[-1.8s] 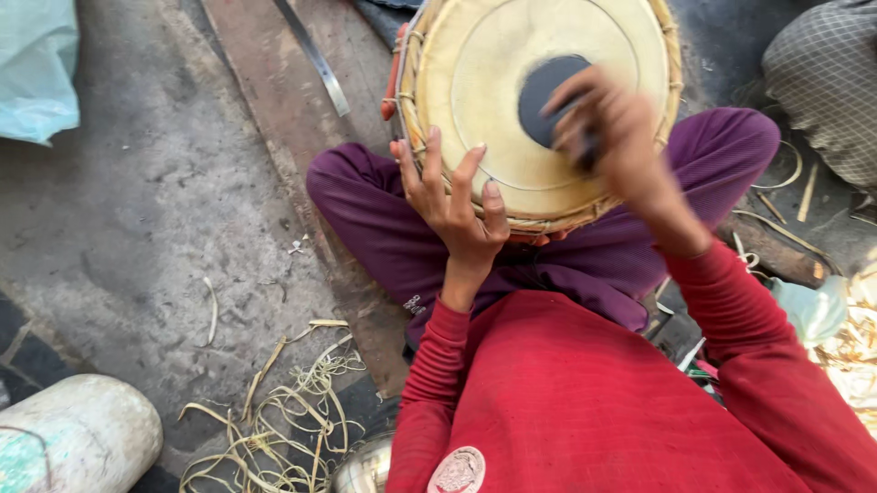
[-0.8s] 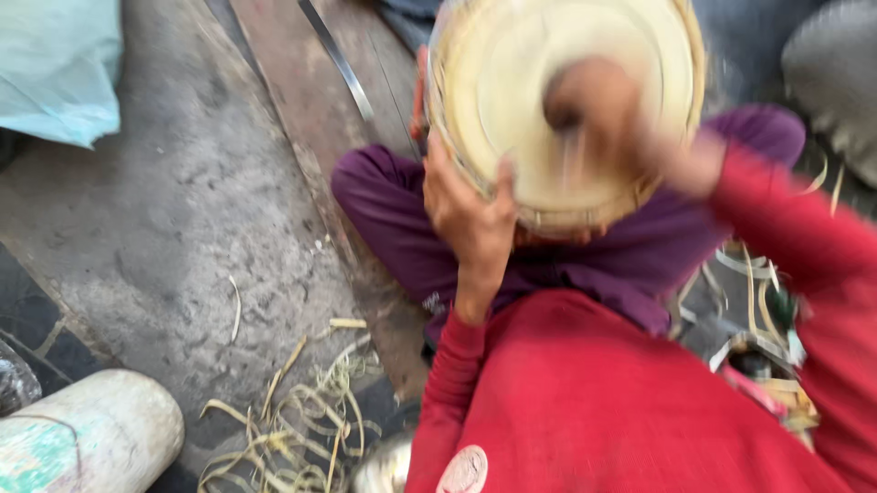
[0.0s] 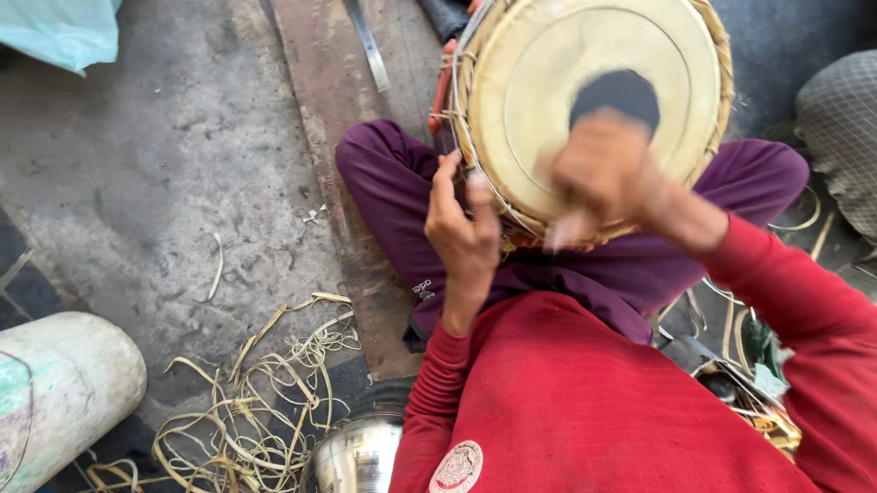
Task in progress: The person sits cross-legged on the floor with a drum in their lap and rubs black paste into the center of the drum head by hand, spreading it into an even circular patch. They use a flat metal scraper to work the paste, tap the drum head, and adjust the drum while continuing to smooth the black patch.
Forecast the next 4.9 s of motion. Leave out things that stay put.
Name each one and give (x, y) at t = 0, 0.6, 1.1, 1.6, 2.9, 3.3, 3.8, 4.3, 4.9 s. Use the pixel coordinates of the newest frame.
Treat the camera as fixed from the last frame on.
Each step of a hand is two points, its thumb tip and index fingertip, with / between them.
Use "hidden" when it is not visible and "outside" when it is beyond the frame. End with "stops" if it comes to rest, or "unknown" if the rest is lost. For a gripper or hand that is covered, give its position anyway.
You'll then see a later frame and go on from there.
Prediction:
laced hand drum with black patch: (589, 110) (591, 105) (589, 105) (587, 109) (655, 54) (653, 66) (632, 85) (630, 87) (645, 74)
smooth black polishing stone: (582, 185) (617, 92) (622, 85) (648, 63) (670, 59) (672, 90) (622, 126) hidden hidden
left hand: (473, 177)/(455, 150) (469, 169)/(461, 159) (462, 168)/(449, 160) (463, 184)/(445, 162) (633, 128)/(606, 71) (604, 156)/(575, 104) (570, 183)/(554, 146) (578, 179)/(552, 158) (602, 166)/(571, 158)
right hand: (562, 181)/(576, 169) (578, 111)/(609, 64) (594, 88)/(609, 58) (660, 76)/(632, 27) (680, 48)/(672, 50) (645, 106)/(667, 56) (606, 140)/(616, 91) (624, 69)/(646, 12) (613, 53)/outside

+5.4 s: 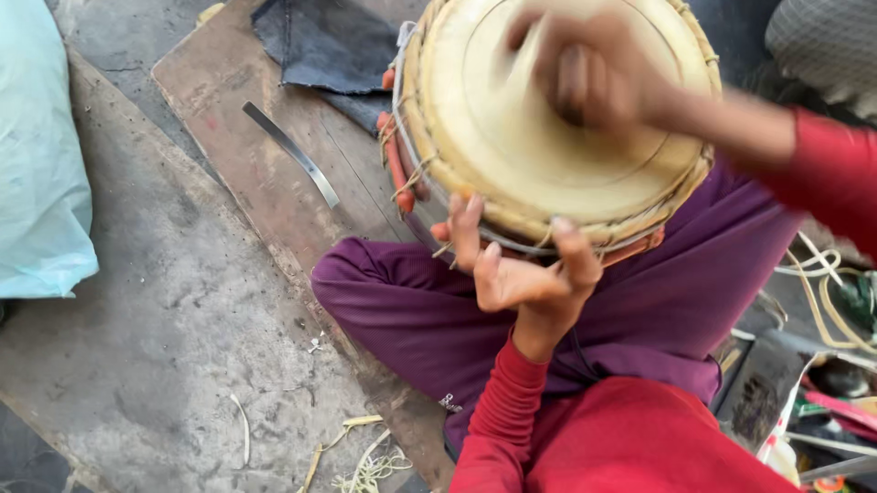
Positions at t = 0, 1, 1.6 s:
laced hand drum with black patch: (551, 116) (521, 163) (528, 156)
smooth black polishing stone: (571, 85) (594, 95) (512, 240)
left hand: (547, 225)/(495, 248) (459, 275)/(395, 271) (547, 208)/(478, 192)
right hand: (538, 58)/(512, 43) (606, 50)/(549, 40) (721, 152)/(580, 119)

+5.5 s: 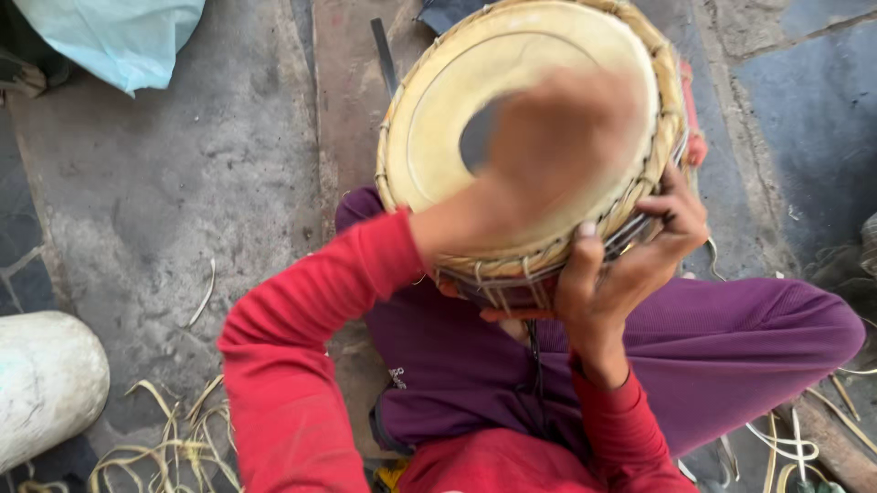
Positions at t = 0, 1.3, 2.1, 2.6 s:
laced hand drum with black patch: (532, 148) (613, 203) (602, 193) (845, 111)
smooth black polishing stone: hidden hidden (456, 302) (616, 150)
right hand: (605, 229)/(657, 218) (710, 306)/(747, 282) (707, 311)/(764, 281) (871, 249)/outside

